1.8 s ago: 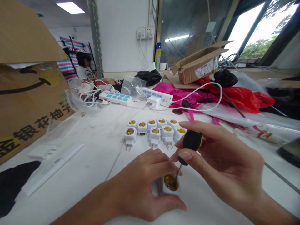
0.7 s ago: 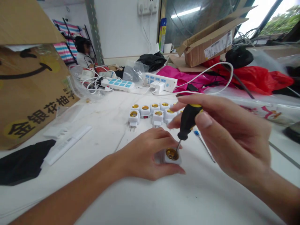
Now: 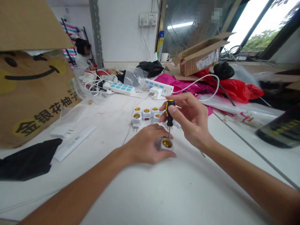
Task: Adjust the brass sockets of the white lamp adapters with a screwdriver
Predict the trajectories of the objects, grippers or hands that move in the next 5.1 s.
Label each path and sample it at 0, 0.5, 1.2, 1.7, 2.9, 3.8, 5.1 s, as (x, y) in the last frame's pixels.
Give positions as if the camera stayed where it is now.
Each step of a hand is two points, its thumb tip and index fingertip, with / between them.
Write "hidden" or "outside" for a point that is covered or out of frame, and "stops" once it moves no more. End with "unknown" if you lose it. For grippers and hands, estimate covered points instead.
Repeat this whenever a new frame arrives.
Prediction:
black and yellow screwdriver: (170, 116) (174, 116) (183, 122) (183, 123) (181, 125) (185, 124) (183, 123)
right hand: (169, 110)/(170, 101) (180, 108)/(179, 102) (179, 114)/(187, 109) (185, 113)/(183, 107) (179, 115)/(184, 111) (175, 115)/(183, 110) (177, 113)/(188, 111)

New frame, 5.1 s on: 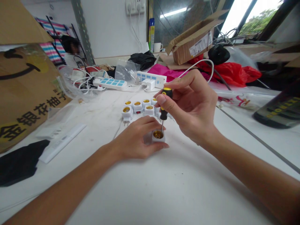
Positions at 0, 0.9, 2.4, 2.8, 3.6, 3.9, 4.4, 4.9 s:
black and yellow screwdriver: (165, 108) (163, 107) (154, 113) (162, 104) (167, 100) (168, 100) (169, 99) (171, 97)
left hand: (168, 147)/(165, 133) (168, 146)/(164, 134) (128, 95)/(135, 105) (140, 109)/(142, 110) (149, 119)/(146, 119) (149, 123)/(145, 120) (148, 121)/(145, 120) (146, 119)/(144, 120)
right hand: (155, 97)/(170, 94) (161, 97)/(164, 90) (147, 106)/(152, 110) (159, 93)/(164, 97) (164, 88)/(170, 92) (165, 86)/(171, 91) (166, 85)/(172, 90) (167, 85)/(174, 89)

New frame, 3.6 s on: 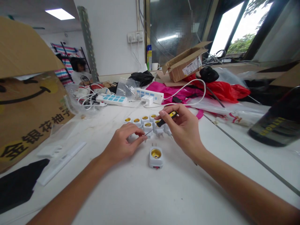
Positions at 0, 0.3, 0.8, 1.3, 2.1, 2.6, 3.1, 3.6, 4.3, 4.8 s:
black and yellow screwdriver: (163, 121) (163, 121) (164, 120) (166, 119) (165, 120) (170, 121) (173, 118) stops
left hand: (147, 138)/(144, 137) (148, 141)/(144, 138) (146, 139)/(144, 138) (145, 136)/(142, 138) (147, 136)/(146, 137) (151, 133)/(144, 134) (149, 132)/(144, 127) (145, 128)/(142, 129) (144, 125)/(142, 128) (144, 126)/(142, 128)
right hand: (159, 111)/(165, 113) (160, 110)/(167, 112) (161, 109)/(167, 112) (161, 109)/(169, 111) (164, 117)/(172, 112) (170, 116)/(173, 116) (174, 112)/(177, 114) stops

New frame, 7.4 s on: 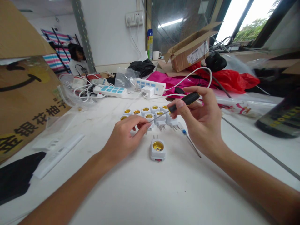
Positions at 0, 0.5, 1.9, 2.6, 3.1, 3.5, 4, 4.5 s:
black and yellow screwdriver: (179, 105) (185, 99) (175, 118) (171, 120) (167, 122) (173, 116) (186, 103) (184, 103)
left hand: (150, 125)/(150, 127) (147, 121)/(149, 120) (163, 164)/(164, 147) (162, 162)/(164, 148) (162, 162)/(169, 143) (163, 164)/(165, 146) (161, 145)/(162, 142) (159, 141)/(160, 143)
right hand: (175, 101)/(185, 93) (183, 96)/(192, 86) (171, 120)/(170, 99) (169, 126)/(167, 97) (164, 132)/(166, 102) (169, 123)/(173, 94) (184, 101)/(196, 77) (183, 102)/(192, 78)

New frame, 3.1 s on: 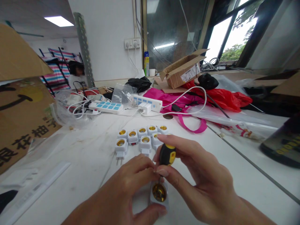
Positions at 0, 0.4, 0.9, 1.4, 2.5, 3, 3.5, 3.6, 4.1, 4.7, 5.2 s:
black and yellow screwdriver: (165, 160) (171, 154) (185, 141) (184, 142) (169, 155) (167, 155) (167, 157) (167, 157) (167, 159) (165, 163) (164, 166)
left hand: (161, 209)/(169, 183) (163, 213)/(164, 185) (159, 185)/(160, 182) (157, 179)/(158, 182) (153, 174)/(162, 178) (156, 175)/(159, 181) (158, 179)/(159, 179) (159, 180)/(159, 179) (160, 180)/(160, 181) (159, 181)/(157, 184) (159, 181)/(161, 183)
right hand: (163, 170)/(162, 138) (167, 159)/(169, 130) (183, 137)/(193, 113) (182, 138)/(190, 114) (166, 157)/(168, 128) (162, 163)/(166, 131) (162, 168)/(165, 134) (161, 168)/(165, 134) (160, 170)/(164, 135) (163, 171)/(165, 137) (166, 175)/(163, 139)

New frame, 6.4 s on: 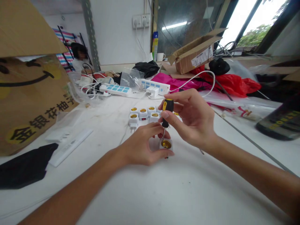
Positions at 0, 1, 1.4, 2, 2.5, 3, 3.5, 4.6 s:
left hand: (173, 154)/(168, 143) (169, 150)/(165, 142) stops
right hand: (161, 116)/(166, 100) (168, 120)/(170, 105) (169, 118)/(169, 106) (168, 120)/(171, 108) (166, 120)/(168, 104) (167, 121)/(170, 107) (161, 125)/(168, 107) (163, 127)/(163, 105)

